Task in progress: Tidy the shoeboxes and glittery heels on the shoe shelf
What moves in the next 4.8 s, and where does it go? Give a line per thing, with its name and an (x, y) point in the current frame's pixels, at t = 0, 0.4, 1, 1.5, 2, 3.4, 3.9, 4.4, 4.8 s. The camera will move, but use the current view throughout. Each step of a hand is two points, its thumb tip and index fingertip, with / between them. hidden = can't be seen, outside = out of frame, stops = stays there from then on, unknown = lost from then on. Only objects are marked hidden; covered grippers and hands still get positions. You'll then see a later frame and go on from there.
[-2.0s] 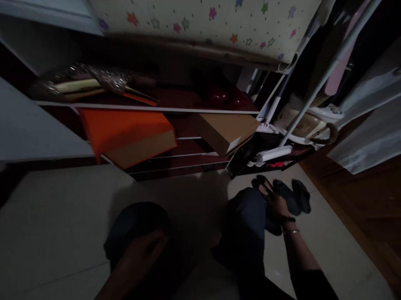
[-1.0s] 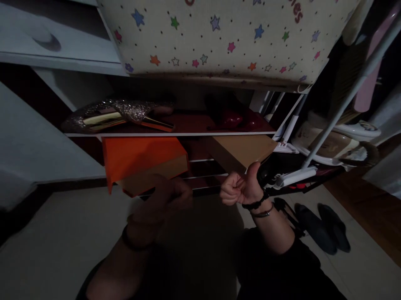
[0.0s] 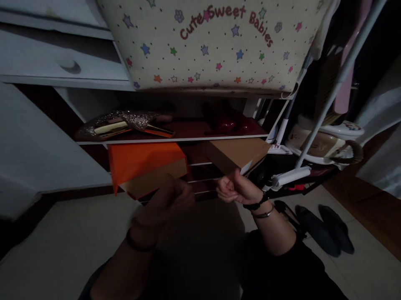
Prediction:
brown UGG shoebox: (237, 156) (237, 156) (237, 155) (232, 157) (232, 158) (231, 199) (247, 198) (238, 185) (235, 183)
left hand: (175, 173)/(175, 204) (189, 189)/(181, 210) (203, 184)/(194, 203) (204, 182)/(206, 181) (210, 173)/(214, 171) (192, 179)/(204, 175) (210, 195)/(215, 178) (216, 202)/(212, 178) (213, 199)/(208, 176)
right hand: (236, 168)/(232, 195) (236, 176)/(243, 184) (250, 174)/(246, 156) (228, 184)/(223, 168) (234, 178)/(236, 159) (247, 241)/(264, 237) (273, 231)/(279, 214) (259, 212)/(253, 204) (256, 208)/(248, 202)

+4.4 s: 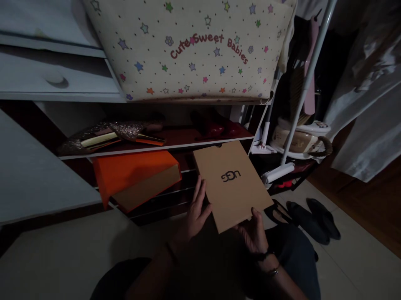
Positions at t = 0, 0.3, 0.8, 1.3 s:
brown UGG shoebox: (231, 184) (228, 183) (219, 161) (221, 158)
left hand: (212, 203)/(206, 180) (208, 201)/(202, 178) (201, 196)/(197, 178) (197, 198)/(194, 180)
right hand: (253, 207)/(247, 202) (249, 204)/(242, 200) (230, 158)/(224, 158) (230, 151)/(222, 152)

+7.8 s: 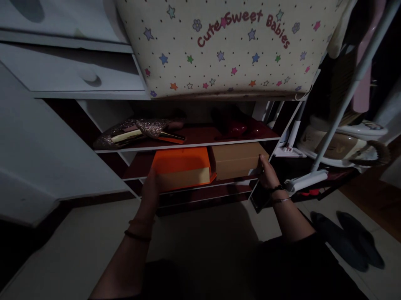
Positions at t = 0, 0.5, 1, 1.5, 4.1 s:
glittery high heel: (137, 133) (137, 133) (137, 133) (139, 134) (191, 125)
left hand: (153, 167)/(161, 168) (153, 168)/(164, 170) (128, 169)/(134, 167) (108, 153)/(108, 152) (165, 141)/(142, 123)
right hand: (260, 155)/(256, 154) (261, 155)/(257, 155) (238, 164)/(240, 159) (150, 144)/(161, 114) (196, 118)/(198, 124)

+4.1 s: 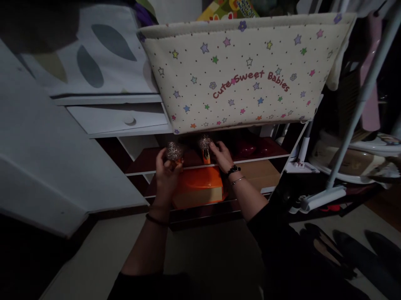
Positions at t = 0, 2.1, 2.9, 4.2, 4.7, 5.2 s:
glittery high heel: (174, 153) (180, 158) (178, 149) stops
left hand: (183, 164)/(164, 149) (174, 185)/(171, 179) (184, 153)/(177, 141) (188, 162)/(179, 139) (189, 161)/(173, 141) (189, 160)/(173, 142)
right hand: (209, 143)/(211, 145) (215, 140)/(212, 145) (201, 158)/(206, 144) (201, 164)/(205, 143) stops

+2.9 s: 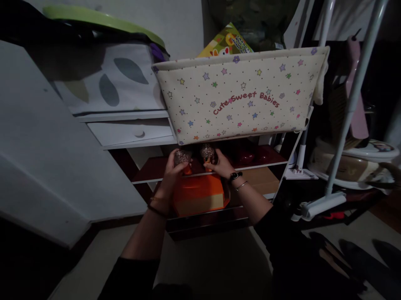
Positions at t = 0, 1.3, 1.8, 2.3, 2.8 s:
left hand: (188, 162)/(181, 151) (191, 170)/(182, 148) stops

